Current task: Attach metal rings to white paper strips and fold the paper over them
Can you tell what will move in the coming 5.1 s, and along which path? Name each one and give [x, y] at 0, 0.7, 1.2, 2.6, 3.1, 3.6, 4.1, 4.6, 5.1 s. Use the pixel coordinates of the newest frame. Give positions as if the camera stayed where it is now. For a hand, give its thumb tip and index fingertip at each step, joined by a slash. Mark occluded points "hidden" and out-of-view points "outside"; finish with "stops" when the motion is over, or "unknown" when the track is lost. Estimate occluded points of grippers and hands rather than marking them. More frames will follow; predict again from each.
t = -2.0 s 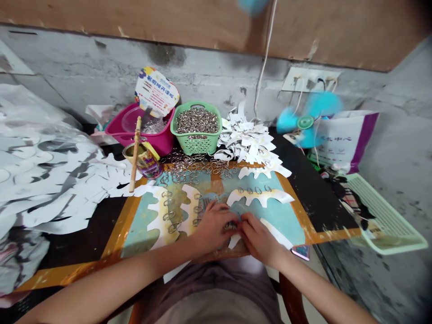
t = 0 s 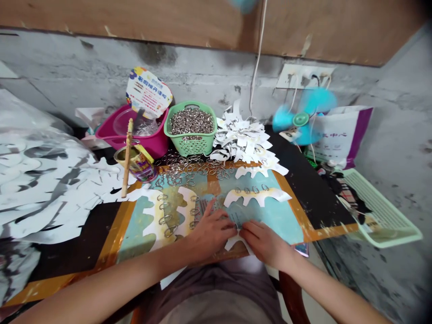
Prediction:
white notched paper strip with metal rings: [236, 238] [236, 235] [237, 238] [234, 236] [234, 239] [233, 240] [237, 245] [233, 262] [227, 235]
left hand: [231, 233]/[235, 235] [229, 227]/[237, 225] [231, 230]/[233, 233] [226, 235]/[233, 232] [229, 233]/[228, 238] [225, 249]/[233, 239] [237, 237]/[234, 240] [237, 251]/[224, 258] [193, 208]/[218, 205]
right hand: [246, 238]/[241, 239] [247, 243]/[238, 225] [247, 244]/[236, 235] [243, 239]/[235, 233] [244, 239]/[240, 241] [241, 233]/[240, 229] [243, 238]/[243, 239] [249, 260]/[243, 262] [236, 243]/[243, 246]

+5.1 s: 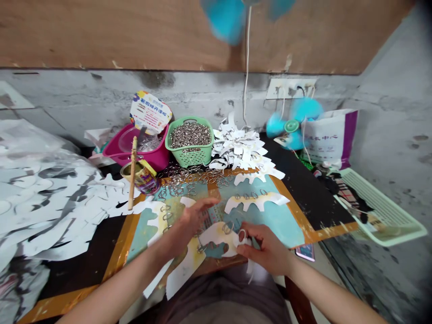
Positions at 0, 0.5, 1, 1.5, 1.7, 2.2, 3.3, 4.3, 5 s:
white notched paper strip with metal rings: [228, 239] [226, 240] [230, 236] [228, 239] [224, 242] [221, 244] [239, 244] [240, 249] [248, 247]
left hand: [194, 215]/[218, 212] [228, 251]/[237, 245] [229, 248]/[233, 248] [224, 231]/[224, 233] [217, 227]/[212, 226] [218, 230]/[216, 235] [223, 241]/[228, 226] [230, 248]/[229, 246] [228, 244]/[228, 248]
right hand: [236, 247]/[244, 250] [231, 249]/[240, 253] [234, 244]/[245, 250] [236, 234]/[232, 216] [233, 228]/[230, 224] [228, 229]/[223, 229] [235, 240]/[228, 242] [234, 244]/[229, 248] [238, 249]/[233, 254]

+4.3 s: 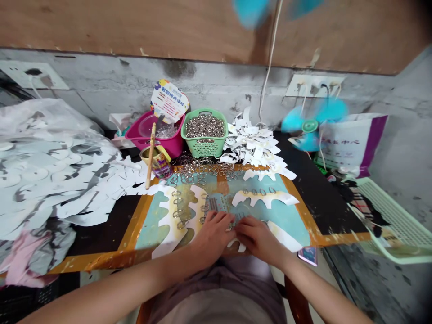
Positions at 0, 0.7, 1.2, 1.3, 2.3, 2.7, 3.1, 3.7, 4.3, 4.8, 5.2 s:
white notched paper strip with metal rings: [244, 240] [252, 240] [252, 238] [252, 238] [255, 237] stops
left hand: [234, 237]/[233, 236] [233, 234]/[233, 237] [236, 240]/[234, 239] [235, 238]/[233, 238] [231, 240]/[237, 240] [228, 240]/[228, 241] [233, 232]/[241, 232] [226, 228]/[237, 228] [229, 230]/[238, 232] [231, 231]/[239, 235] [234, 236]/[235, 243]
right hand: [238, 234]/[233, 237] [243, 240]/[237, 244] [243, 234]/[235, 234] [239, 235]/[237, 239] [245, 248]/[235, 233] [244, 250]/[236, 248] [242, 253]/[230, 246] [243, 252]/[233, 243] [243, 250]/[235, 242] [241, 254]/[229, 240] [241, 252]/[235, 247]

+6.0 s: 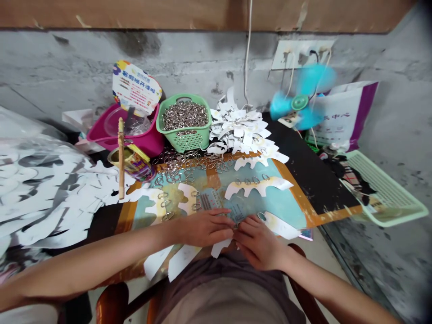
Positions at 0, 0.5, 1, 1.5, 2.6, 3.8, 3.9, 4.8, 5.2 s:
white notched paper strip with metal rings: [252, 226] [252, 225] [251, 226] [249, 228] [223, 261] [222, 232] [219, 233] [221, 239] [224, 237]
left hand: [225, 234]/[229, 238] [222, 230]/[223, 238] [224, 236]/[221, 241] [222, 247]/[227, 239] [228, 251]/[214, 258] [228, 231]/[225, 233] [227, 226]/[224, 232] [227, 233]/[218, 245] [233, 247]/[221, 245]
right hand: [239, 246]/[232, 241] [239, 246]/[237, 244] [236, 246]/[238, 247] [236, 231]/[234, 230] [235, 258]/[244, 260] [235, 221]/[236, 220] [239, 220]/[236, 218] [232, 219]/[234, 224] [233, 218]/[238, 197]

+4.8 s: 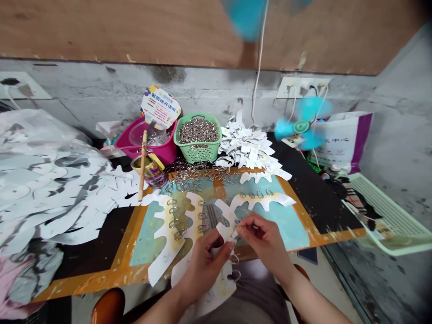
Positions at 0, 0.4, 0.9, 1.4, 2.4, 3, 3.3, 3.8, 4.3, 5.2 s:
white notched paper strip with metal rings: [227, 248] [230, 246] [241, 245] [243, 247] [240, 247] [240, 245] [240, 248] [241, 247] [243, 256] [232, 240]
left hand: [232, 243]/[223, 255] [239, 255]/[226, 255] [232, 247]/[229, 237] [251, 253]/[248, 242] [242, 239]/[239, 243] [237, 234]/[241, 240] [237, 241]/[237, 244] [236, 255]/[241, 244] [248, 247]/[235, 251] [221, 243]/[231, 250]
right hand: [238, 228]/[240, 234] [240, 227]/[245, 208] [243, 232]/[225, 220] [256, 245]/[247, 231] [247, 244]/[247, 245] [251, 241]/[248, 248] [249, 252]/[246, 254] [251, 241]/[250, 239] [247, 246]/[251, 250] [244, 239]/[248, 253]

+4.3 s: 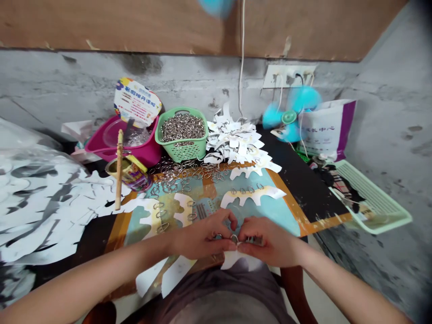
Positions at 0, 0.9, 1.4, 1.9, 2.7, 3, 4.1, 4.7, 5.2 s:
white notched paper strip with metal rings: [233, 257] [222, 242] [214, 240] [215, 249] [220, 253] [217, 248] [217, 250] [216, 245] [216, 250]
left hand: [237, 247]/[225, 253] [210, 246]/[222, 251] [222, 252]/[213, 263] [216, 257]/[209, 262] [225, 249]/[210, 267] [222, 243]/[212, 252] [221, 241]/[214, 240] [222, 242]/[210, 257] [225, 243]/[209, 255]
right hand: [237, 246]/[241, 250] [233, 241]/[238, 253] [231, 254]/[238, 260] [225, 243]/[236, 261] [224, 234]/[235, 243] [221, 227]/[235, 240] [221, 234]/[221, 235] [220, 237]/[225, 241] [224, 231]/[224, 236]

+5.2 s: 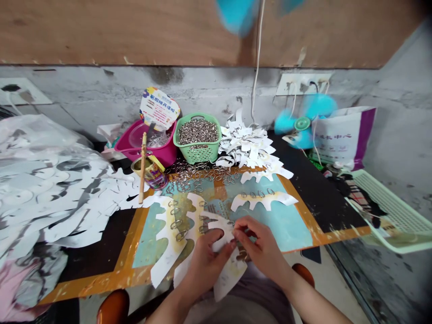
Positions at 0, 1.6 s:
left hand: [237, 242]/[220, 252] [222, 236]/[216, 237]
right hand: [236, 231]/[236, 236] [236, 249]/[240, 259]

